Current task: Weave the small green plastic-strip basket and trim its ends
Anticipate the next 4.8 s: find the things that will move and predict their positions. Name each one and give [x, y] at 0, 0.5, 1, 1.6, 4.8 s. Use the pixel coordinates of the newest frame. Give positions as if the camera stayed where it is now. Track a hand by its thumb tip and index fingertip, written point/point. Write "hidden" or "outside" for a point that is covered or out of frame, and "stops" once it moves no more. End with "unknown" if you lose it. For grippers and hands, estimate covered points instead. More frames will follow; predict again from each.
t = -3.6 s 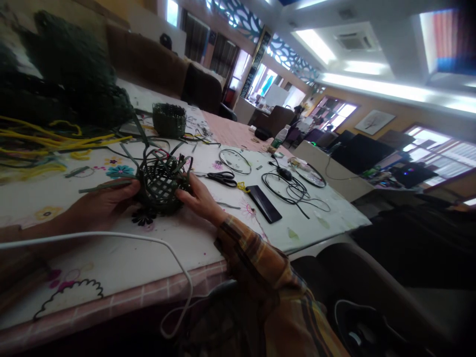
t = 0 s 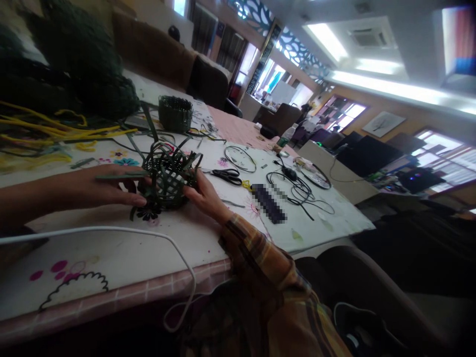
small green plastic-strip basket with loose ends: [167, 181] [171, 180] [160, 160] [164, 169] [162, 162]
left hand: [144, 195]/[155, 176] [154, 197]/[150, 187] [151, 181]/[139, 174] [153, 190]/[143, 184] [149, 183]/[138, 173]
right hand: [183, 186]/[182, 178] [183, 184]/[184, 171] [177, 183]/[191, 155] [176, 191]/[160, 178] [209, 160]/[202, 159]

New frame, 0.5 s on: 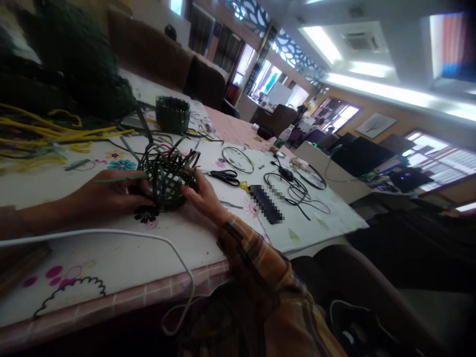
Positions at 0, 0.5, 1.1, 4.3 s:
small green plastic-strip basket with loose ends: [169, 181] [158, 161] [162, 171] [159, 164]
left hand: [151, 199]/[147, 189] [148, 183]/[136, 176] [151, 192]/[140, 186] [146, 185]/[135, 175]
right hand: [180, 185]/[182, 173] [174, 184]/[188, 156] [173, 192]/[158, 179] [207, 162]/[200, 160]

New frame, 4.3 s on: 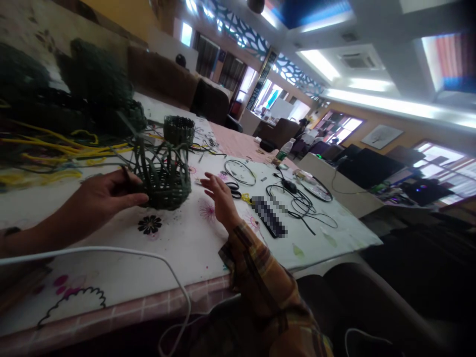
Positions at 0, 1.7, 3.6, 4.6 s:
small green plastic-strip basket with loose ends: [164, 178] [163, 180] [162, 178] [149, 183]
left hand: [152, 199]/[143, 189] [161, 190]/[154, 195] [162, 189]/[155, 197] [110, 185]/[118, 171]
right hand: [209, 176]/[203, 174] [161, 186]/[178, 165] [162, 188]/[180, 166] [148, 181]/[171, 164]

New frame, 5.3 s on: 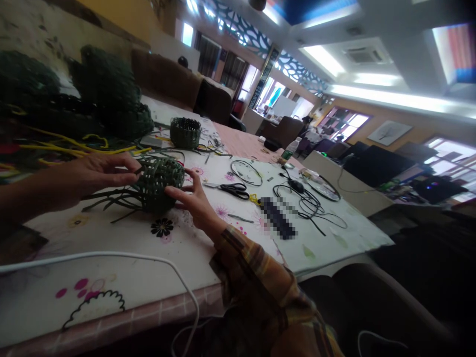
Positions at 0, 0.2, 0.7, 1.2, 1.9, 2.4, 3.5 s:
left hand: [138, 176]/[138, 179] [132, 175]/[130, 184] [133, 173]/[131, 183] [139, 181]/[133, 183] [139, 184]/[127, 190] [145, 185]/[126, 194] [150, 187]/[129, 193]

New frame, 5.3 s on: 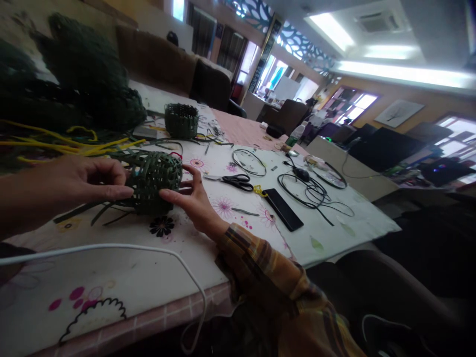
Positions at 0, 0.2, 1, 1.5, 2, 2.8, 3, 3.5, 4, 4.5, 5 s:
small green plastic-strip basket with loose ends: [156, 182] [156, 183] [157, 183] [159, 183] [158, 183] [156, 183] [156, 182] [147, 178] stops
black-handled scissors: [234, 180] [234, 180] [234, 180] [234, 180] [234, 180] [234, 180] [234, 180] [226, 180] [227, 180] [223, 182] [216, 184]
right hand: [156, 192]/[179, 166] [157, 192]/[180, 166] [156, 192]/[180, 166] [155, 194]/[180, 167] [154, 195]/[179, 166] [151, 196]/[177, 163] [150, 194]/[173, 158] [239, 190]/[229, 177] [237, 191]/[232, 176] [236, 184]/[230, 172] [229, 193]/[221, 181]

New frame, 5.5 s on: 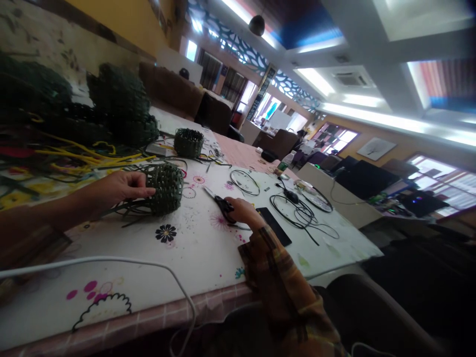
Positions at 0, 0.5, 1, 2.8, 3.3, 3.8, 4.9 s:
black-handled scissors: [221, 203] [224, 200] [194, 199] [162, 186] hidden hidden [197, 194]
right hand: [229, 213]/[224, 202] [229, 215]/[224, 203] [219, 203]/[207, 192] [181, 185]/[191, 200] [177, 181]/[188, 199] [173, 190]/[186, 208] [218, 195]/[202, 189]

